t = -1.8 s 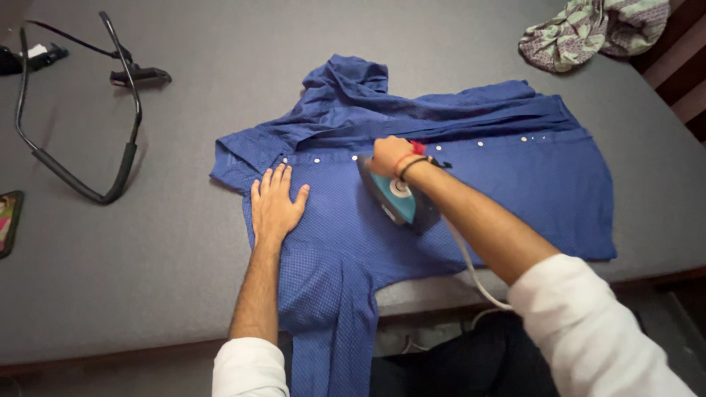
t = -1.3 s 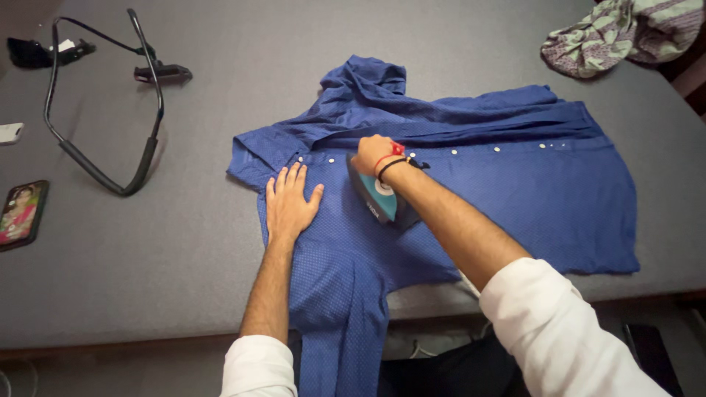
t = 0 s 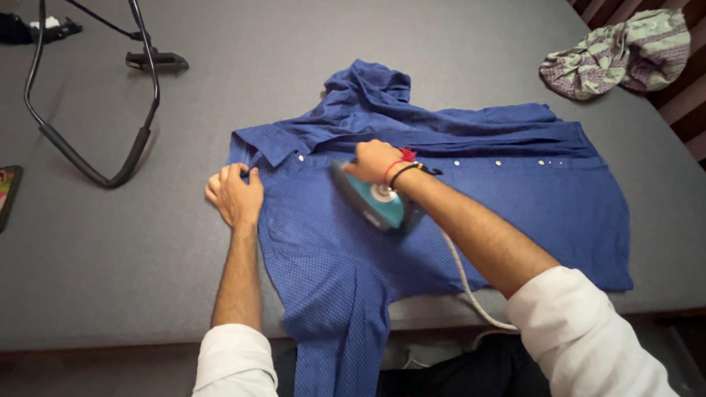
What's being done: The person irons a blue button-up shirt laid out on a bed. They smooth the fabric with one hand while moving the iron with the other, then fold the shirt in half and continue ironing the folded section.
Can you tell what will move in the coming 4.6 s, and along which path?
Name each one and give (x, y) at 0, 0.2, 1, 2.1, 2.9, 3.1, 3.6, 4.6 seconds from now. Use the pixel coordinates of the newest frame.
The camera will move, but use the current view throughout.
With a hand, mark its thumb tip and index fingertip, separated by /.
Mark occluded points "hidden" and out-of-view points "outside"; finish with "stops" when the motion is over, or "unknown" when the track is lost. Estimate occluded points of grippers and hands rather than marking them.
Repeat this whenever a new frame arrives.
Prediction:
teal and black iron: (377, 200) (348, 209) (342, 199) (398, 210) (345, 214) (333, 204) (334, 226) (440, 227)
left hand: (257, 173)/(247, 171) (256, 172)/(248, 171) (250, 172)/(243, 172) (244, 173)/(219, 163) (266, 204)/(261, 211) (264, 204)/(258, 211) (255, 202)/(252, 208) (269, 200)/(240, 192)
right hand: (345, 170)/(366, 163) (320, 173)/(336, 168) (315, 159)/(326, 155) (366, 196)/(377, 183) (315, 205)/(331, 191) (298, 190)/(313, 177) (307, 231)/(317, 211) (406, 218)/(418, 204)

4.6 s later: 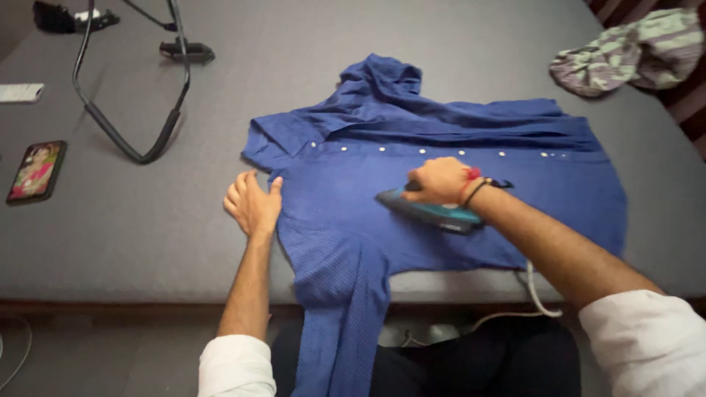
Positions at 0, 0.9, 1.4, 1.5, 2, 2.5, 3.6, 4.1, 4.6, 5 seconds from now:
teal and black iron: (437, 208) (542, 206) (599, 206) (602, 209) (614, 212) (628, 211) (524, 233) (516, 244) (506, 244) (463, 244)
left hand: (280, 181)/(253, 172) (383, 186)/(368, 161) (323, 178)/(305, 156) (323, 178)/(306, 156) (324, 179)/(307, 158) (325, 179)/(308, 158) (326, 191)/(314, 165) (383, 269)/(396, 252) (384, 278)/(398, 259) (388, 272)/(392, 262)
right hand: (405, 198)/(418, 187) (521, 179)/(539, 173) (584, 171)/(610, 169) (586, 174)/(612, 173) (603, 175)/(630, 178) (599, 177)/(620, 176) (498, 229)/(506, 210) (490, 242)/(502, 227) (478, 244)/(498, 229) (437, 245)/(453, 230)

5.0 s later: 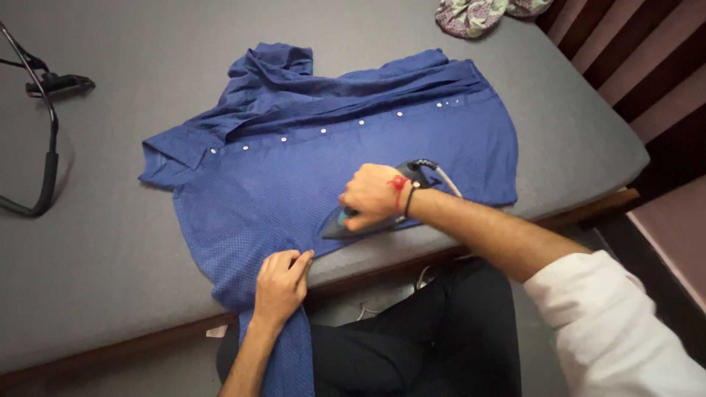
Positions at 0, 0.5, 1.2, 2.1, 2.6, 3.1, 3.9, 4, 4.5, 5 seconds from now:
teal and black iron: (373, 215) (453, 182) (502, 158) (496, 136) (497, 135) (500, 130) (526, 119) (540, 108) (587, 92) (580, 95)
left hand: (309, 263)/(310, 252) (347, 243)/(334, 217) (418, 248)/(417, 206) (496, 223)/(492, 184) (432, 230)/(440, 201) (205, 189)/(189, 169) (202, 190)/(186, 169) (201, 190)/(184, 170) (207, 190)/(190, 170) (209, 185)/(197, 166)
right hand: (347, 223)/(361, 204) (423, 188)/(435, 170) (470, 131)/(495, 127) (478, 98)/(499, 93) (487, 96)/(502, 93) (489, 96)/(508, 93) (513, 80)/(537, 81) (529, 61)/(558, 65) (607, 93)/(619, 80) (591, 96)/(614, 85)

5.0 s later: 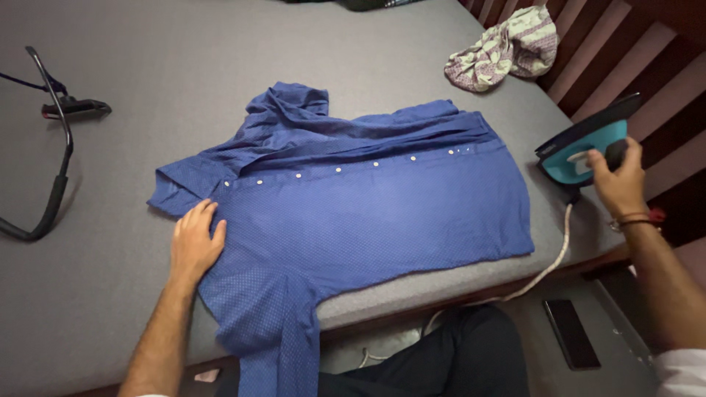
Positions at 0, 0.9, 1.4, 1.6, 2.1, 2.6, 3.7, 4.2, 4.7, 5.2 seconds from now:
blue button-up shirt: (342, 196) (352, 199) (341, 191) (343, 196) (344, 200) (348, 199) (348, 221) (387, 236) (357, 230) (377, 241)
left hand: (223, 222)/(213, 203) (254, 168)/(257, 160) (231, 172)/(241, 151) (232, 194)/(244, 180) (228, 184)/(223, 170) (275, 280)/(264, 252) (209, 392)/(195, 388) outside (240, 369)/(233, 365) (220, 389)/(213, 379)
right hand: (595, 151)/(617, 142) (472, 126)/(467, 115) (475, 106)/(467, 97) (487, 155)/(479, 150) (502, 151)/(499, 144) (504, 235)/(499, 215) (532, 259)/(519, 249) (597, 324)/(583, 305) (549, 309)/(554, 298) (560, 307)/(551, 310)

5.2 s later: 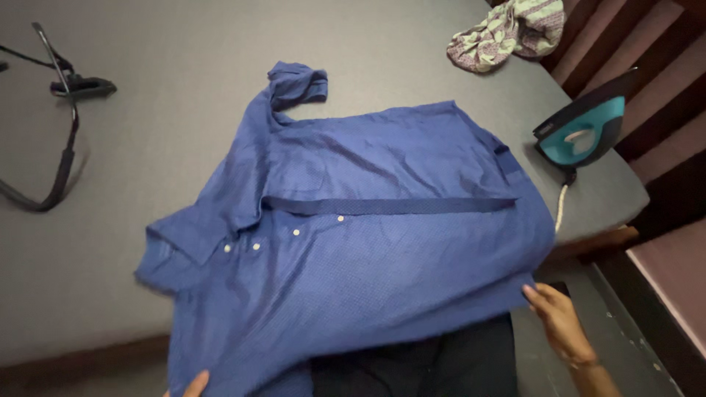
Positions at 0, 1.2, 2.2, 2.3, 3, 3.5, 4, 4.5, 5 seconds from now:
blue button-up shirt: (359, 226) (331, 245) (327, 223) (334, 225) (349, 228) (346, 230) (344, 232) (343, 232) (337, 236)
left hand: (202, 365)/(196, 356) (224, 145)/(214, 139) (192, 263)/(169, 210) (191, 277)/(175, 220) (172, 270)/(185, 254) (144, 276)/(156, 254) (129, 277)/(124, 240) (118, 267)/(112, 259) (159, 198)/(153, 190)
right hand: (531, 292)/(523, 295) (435, 96)/(438, 90) (422, 135)/(424, 106) (428, 161)/(424, 134) (498, 175)/(495, 165) (511, 182)/(506, 178) (514, 192)/(507, 184) (511, 194)/(507, 189) (482, 148)/(475, 139)

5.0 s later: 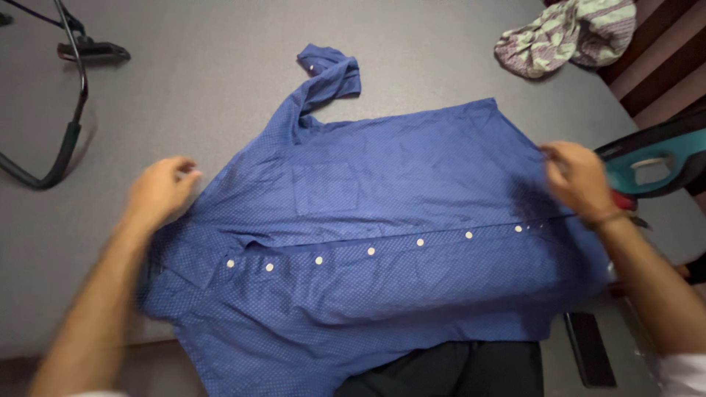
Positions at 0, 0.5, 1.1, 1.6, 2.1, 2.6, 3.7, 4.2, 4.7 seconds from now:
teal and black iron: (653, 162) (653, 162) (653, 162) (653, 162) (653, 162) (653, 162) (653, 162) (653, 162) (673, 156)
left hand: (195, 176)/(189, 166) (225, 163)/(215, 162) (217, 140)/(209, 139) (299, 164)/(288, 141) (294, 177)/(283, 149) (336, 138)/(330, 114) (374, 246)/(382, 225) (425, 240)/(420, 238) (451, 273)/(454, 243)
right hand: (551, 161)/(544, 149) (478, 147)/(492, 128) (480, 145)/(493, 126) (480, 145)/(492, 124) (473, 130)/(488, 110) (453, 120)/(474, 97) (462, 181)/(465, 152) outside (679, 169)/(699, 167)

